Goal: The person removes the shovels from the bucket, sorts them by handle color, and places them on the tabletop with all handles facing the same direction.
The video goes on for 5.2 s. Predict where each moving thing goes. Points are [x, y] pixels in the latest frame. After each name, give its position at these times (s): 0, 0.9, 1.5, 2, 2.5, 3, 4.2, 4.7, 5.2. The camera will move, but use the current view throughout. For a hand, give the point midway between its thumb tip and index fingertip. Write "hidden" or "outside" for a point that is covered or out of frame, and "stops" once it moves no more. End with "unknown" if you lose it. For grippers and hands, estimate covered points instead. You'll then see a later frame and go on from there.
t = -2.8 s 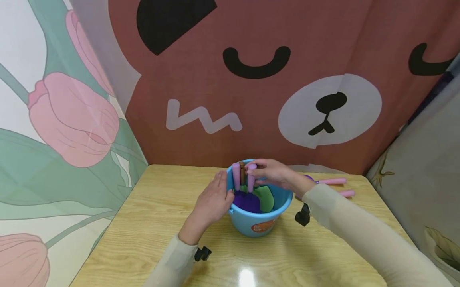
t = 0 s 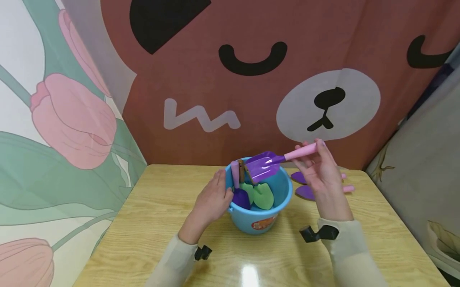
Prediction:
purple square shovel with pink handle: [281, 159] [302, 160] [314, 163] [320, 165] [327, 168] [330, 171] hidden [335, 184] [334, 188]
right hand: [320, 140] [344, 142] [357, 148] [364, 151] [370, 155] [373, 158] unknown

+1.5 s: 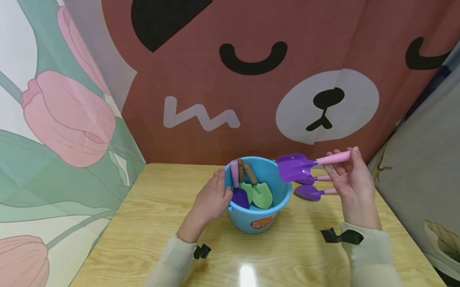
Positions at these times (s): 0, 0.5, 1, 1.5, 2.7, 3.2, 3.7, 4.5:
purple square shovel with pink handle: [313, 163] [319, 164] [326, 167] [329, 170] hidden [333, 183] [333, 187] [333, 191]
right hand: [356, 147] [363, 150] [368, 154] [371, 157] unknown

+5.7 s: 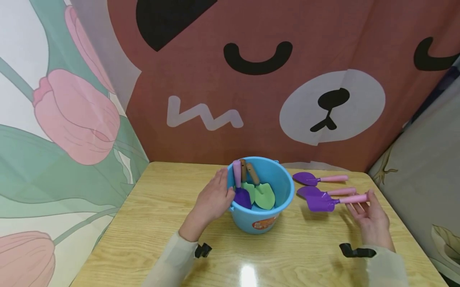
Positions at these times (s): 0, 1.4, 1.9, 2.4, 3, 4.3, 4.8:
purple square shovel with pink handle: [336, 201] [333, 207] [332, 210] stops
right hand: [372, 190] [366, 195] [365, 197] [363, 198] [362, 198] [362, 201] [371, 204]

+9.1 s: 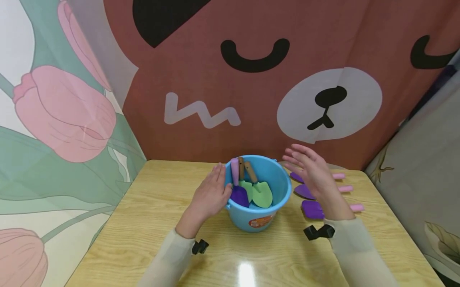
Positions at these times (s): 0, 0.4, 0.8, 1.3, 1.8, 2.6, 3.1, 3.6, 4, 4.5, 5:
right hand: [294, 149] [284, 148] [279, 147] [266, 150] [256, 154] [244, 156] [241, 156] [236, 156] [235, 158] [234, 159] [233, 164]

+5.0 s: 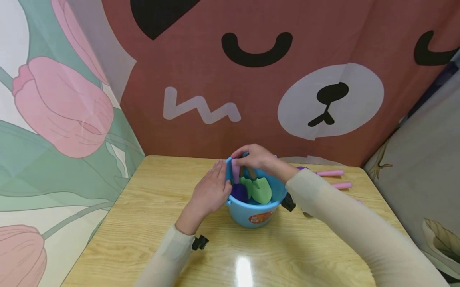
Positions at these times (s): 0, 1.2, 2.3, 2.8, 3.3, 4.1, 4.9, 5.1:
purple square shovel with pink handle: [236, 183] [239, 185] [244, 174] [249, 167] [255, 166] [262, 165] [271, 162] [272, 160]
right hand: [234, 161] [235, 170] [245, 152] [250, 144] [257, 140] [275, 136] [292, 135] [296, 134]

